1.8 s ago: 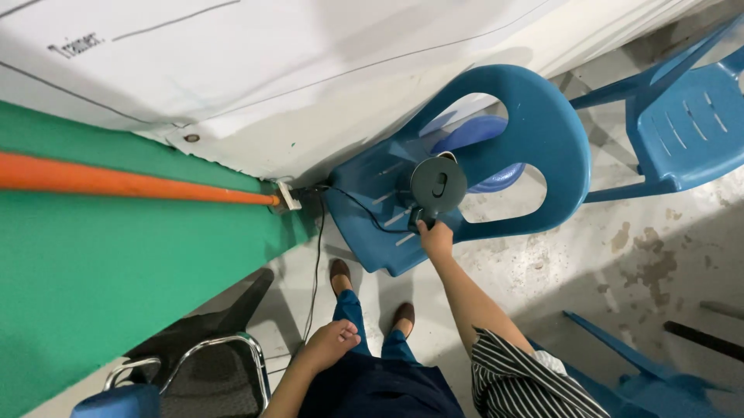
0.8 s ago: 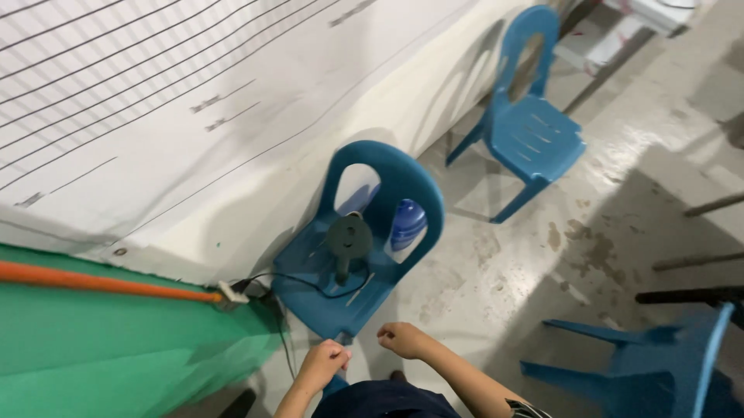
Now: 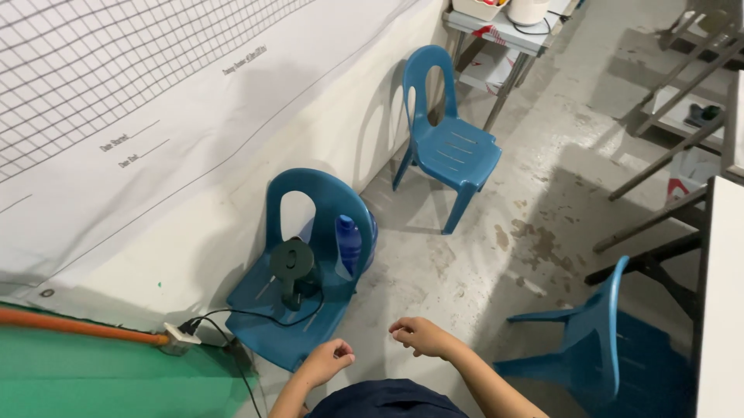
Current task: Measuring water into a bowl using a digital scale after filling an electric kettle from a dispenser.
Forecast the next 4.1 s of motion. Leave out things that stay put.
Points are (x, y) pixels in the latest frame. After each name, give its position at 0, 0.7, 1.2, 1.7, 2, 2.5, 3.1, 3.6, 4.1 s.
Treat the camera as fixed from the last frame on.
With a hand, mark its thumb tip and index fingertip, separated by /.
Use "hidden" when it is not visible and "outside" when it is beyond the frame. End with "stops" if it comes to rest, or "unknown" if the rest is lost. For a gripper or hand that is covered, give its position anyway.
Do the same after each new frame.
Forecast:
left hand: (353, 359)/(350, 357) (338, 366)/(334, 362) (341, 366)/(337, 363) (338, 368)/(335, 366) (330, 369)/(328, 367) (326, 370)/(323, 369) (315, 393)/(313, 389) (286, 411)/(285, 409) (241, 399)/outside
right hand: (395, 335)/(391, 335) (382, 335)/(377, 333) (386, 335)/(380, 335) (383, 339)/(378, 339) (381, 344)/(376, 345) (379, 346)/(373, 349) (352, 353)/(349, 356) (314, 342)/(313, 348) (310, 341)/(314, 345)

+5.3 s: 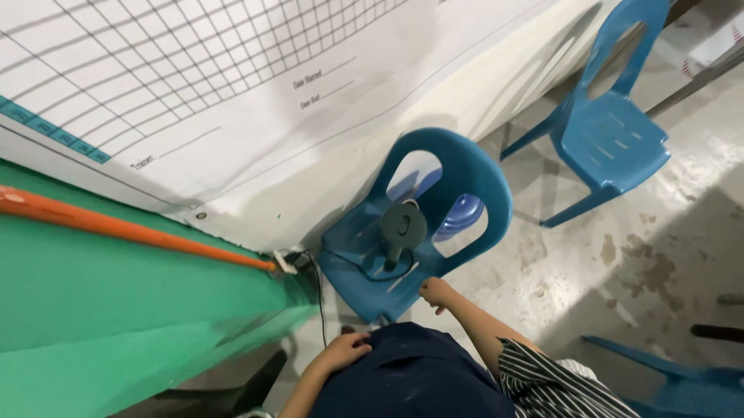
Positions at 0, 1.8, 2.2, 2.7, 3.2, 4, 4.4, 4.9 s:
left hand: (369, 349)/(370, 336) (361, 360)/(359, 352) (359, 364)/(355, 350) (360, 372)/(356, 359) (358, 369)/(354, 356) (356, 376)/(352, 362) (352, 385)/(349, 372) (347, 386)/(343, 374)
right hand: (420, 291)/(420, 294) (413, 311)/(412, 315) (416, 312)/(414, 315) (412, 310)/(411, 313) (412, 309)/(411, 313) (398, 273)/(400, 285) (389, 267)/(394, 271) (393, 268)/(396, 274)

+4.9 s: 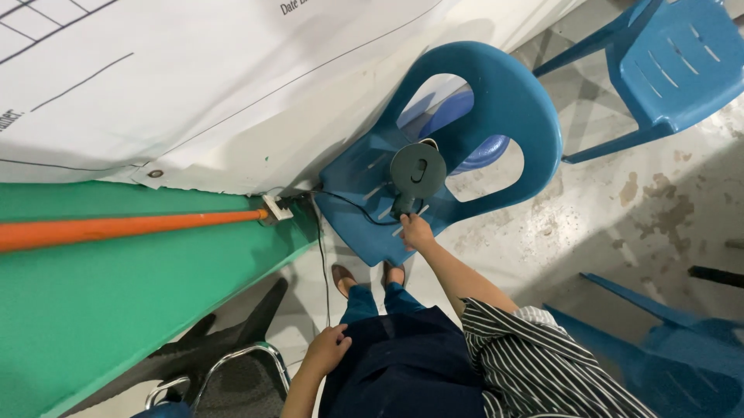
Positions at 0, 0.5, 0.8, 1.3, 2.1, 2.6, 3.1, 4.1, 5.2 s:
left hand: (349, 339)/(345, 326) (351, 333)/(347, 319) (355, 330)/(352, 315) (352, 326)/(349, 311) (353, 323)/(349, 308) (352, 323)/(349, 309) (352, 324)/(349, 310) (349, 327)/(345, 314) (347, 332)/(343, 318)
right hand: (401, 215)/(404, 220) (397, 217)/(406, 216) (399, 213)/(408, 212) (398, 214)/(404, 214) (397, 216)/(404, 216) (398, 215)/(404, 215) (398, 214)/(404, 216) (399, 213)/(405, 213) (390, 207)/(390, 211)

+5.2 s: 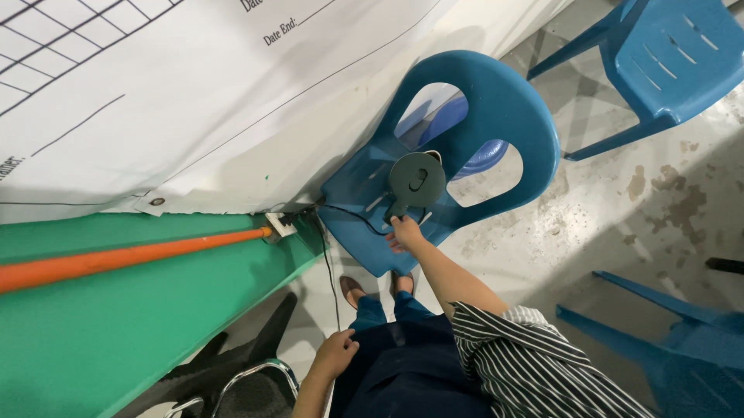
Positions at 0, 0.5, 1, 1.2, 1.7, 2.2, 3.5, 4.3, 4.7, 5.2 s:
left hand: (356, 345)/(352, 330) (358, 325)/(352, 328) (397, 252)/(390, 234) (409, 184)/(390, 160) (376, 158)/(393, 167) (387, 166)/(401, 172) (388, 239)/(384, 224) (353, 273)/(353, 270) (355, 273)/(357, 273) (356, 274)/(358, 274)
right hand: (393, 216)/(394, 220) (401, 266)/(403, 268) (468, 267)/(464, 267) (453, 264)/(447, 265) (447, 200)/(441, 200) (437, 184)/(442, 183) (399, 224)/(399, 225) (393, 218)/(393, 221) (391, 215)/(389, 218) (389, 213)/(387, 217)

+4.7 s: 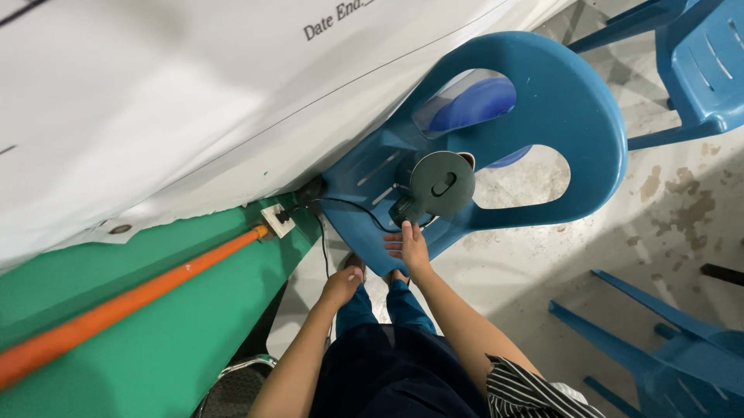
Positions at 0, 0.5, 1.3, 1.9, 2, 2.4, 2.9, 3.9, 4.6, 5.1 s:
left hand: (359, 276)/(361, 274) (360, 277)/(361, 276) (358, 278)/(359, 276) (358, 275)/(358, 271) (358, 275)/(358, 271) (371, 272)/(370, 267) (374, 266)/(373, 260) (362, 274)/(361, 268) (331, 227)/(327, 212) (298, 202)/(294, 202)
right hand: (407, 220)/(403, 220) (405, 218)/(401, 218) (405, 217)/(401, 218) (405, 218)/(402, 216) (405, 218)/(402, 217) (394, 209)/(405, 212) (428, 230)/(443, 223) (459, 231)/(487, 204) (455, 235)/(487, 210) (453, 235)/(484, 214)

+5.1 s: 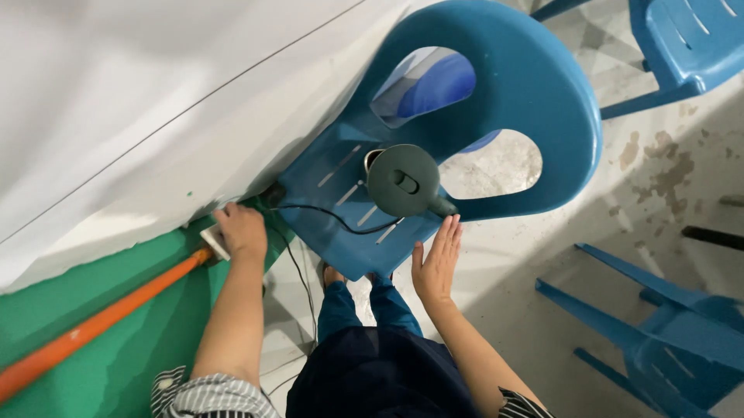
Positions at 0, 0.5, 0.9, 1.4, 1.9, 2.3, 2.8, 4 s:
black power plug with cord: (233, 234) (233, 234) (233, 234) (233, 234) (233, 234) (237, 226) (238, 218) (238, 232)
left hand: (249, 217)/(245, 218) (248, 222)/(244, 218) (248, 224)/(244, 221) (331, 239)/(329, 232) (277, 226)/(273, 209) (243, 222)/(241, 222) (242, 222)/(240, 224) (290, 242)/(287, 237)
right hand: (419, 242)/(449, 217) (421, 244)/(451, 218) (435, 244)/(465, 220) (438, 246)/(456, 218) (440, 244)/(455, 218) (443, 241)/(456, 216) stops

